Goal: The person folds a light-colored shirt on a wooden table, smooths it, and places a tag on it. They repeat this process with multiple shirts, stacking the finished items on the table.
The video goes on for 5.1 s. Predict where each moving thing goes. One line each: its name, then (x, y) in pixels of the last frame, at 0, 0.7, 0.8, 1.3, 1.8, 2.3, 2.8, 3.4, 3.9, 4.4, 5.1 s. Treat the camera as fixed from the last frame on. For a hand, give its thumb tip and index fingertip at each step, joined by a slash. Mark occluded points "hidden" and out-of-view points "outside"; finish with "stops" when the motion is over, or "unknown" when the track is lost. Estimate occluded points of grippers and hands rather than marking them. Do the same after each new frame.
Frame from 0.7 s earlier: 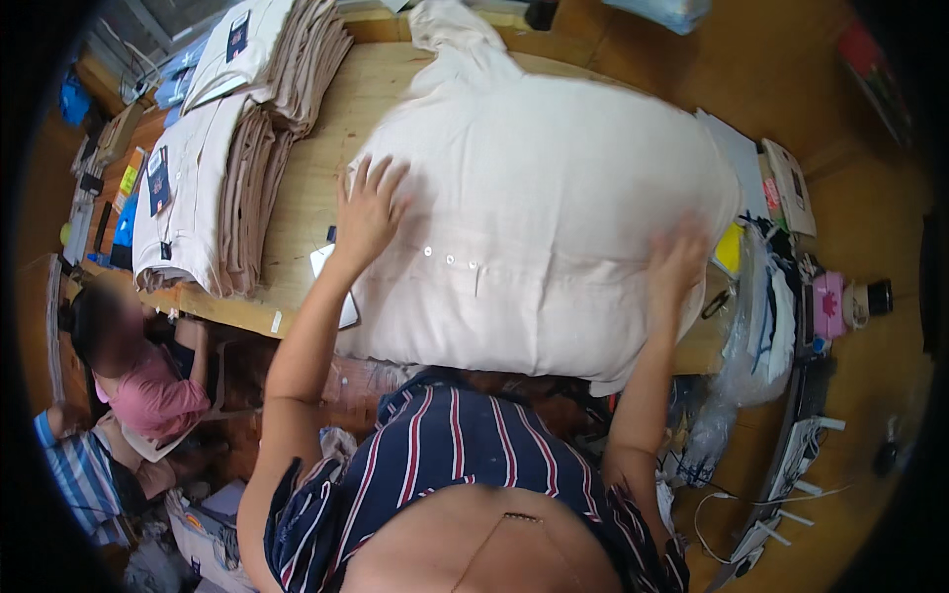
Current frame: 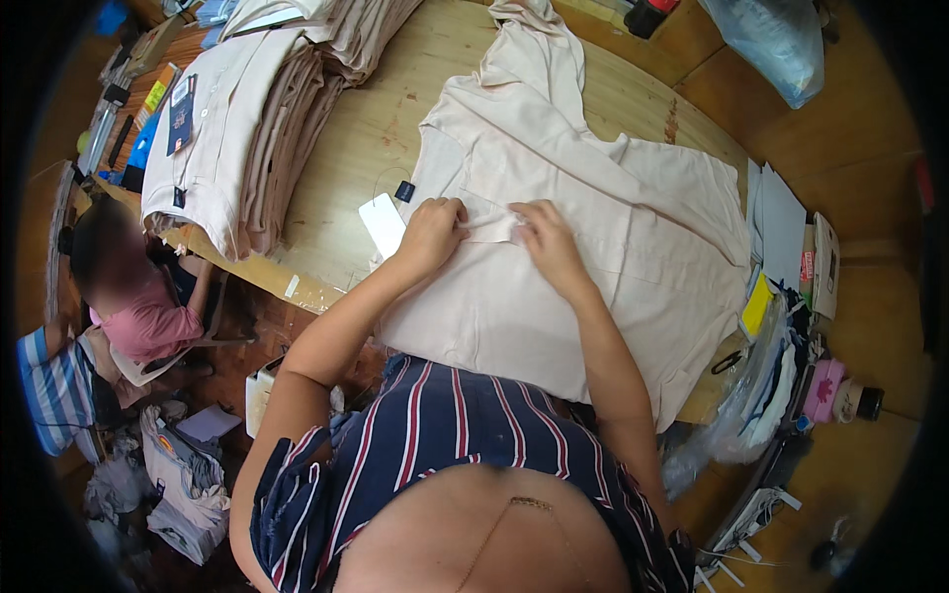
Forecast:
black thread snips: (727, 362) (727, 362) (727, 362) (727, 362) (727, 362) (727, 362) (727, 362) (727, 362) (738, 362) (724, 319) (618, 215)
left hand: (463, 232)/(460, 217) (491, 236)/(483, 220) (496, 240)/(490, 221) (495, 224)/(485, 217) (469, 200)/(465, 194) (462, 194)/(458, 187) (457, 229)/(460, 221) (477, 236)/(474, 224) (483, 181)/(484, 190) (381, 126)/(387, 131) (493, 200)/(488, 191)
right hand: (530, 228)/(524, 210) (524, 221)/(527, 215) (531, 225)/(534, 219) (540, 234)/(540, 225) (531, 216)/(532, 203) (521, 211)/(524, 199) (560, 265)/(561, 251) (588, 194)/(590, 192) (732, 357)/(736, 361) (727, 309)/(732, 304) (603, 213)/(613, 212)

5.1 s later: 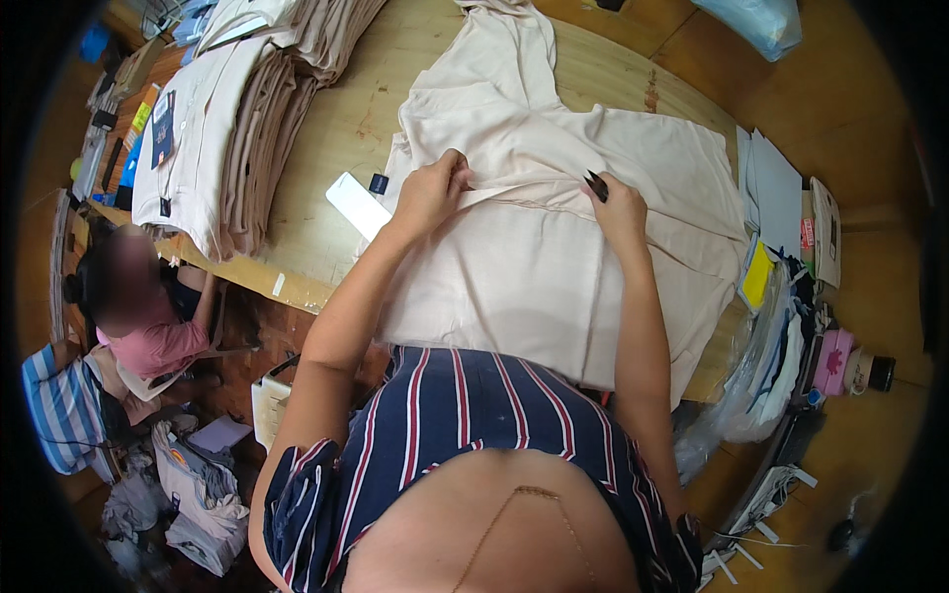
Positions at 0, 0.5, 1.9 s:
black thread snips: (598, 187) (583, 179) (598, 218)
left hand: (471, 183)/(465, 175) (503, 182)/(499, 173) (457, 204)/(461, 191)
right hand: (586, 189)/(597, 188) (576, 182)/(585, 180) (589, 228)/(588, 212)

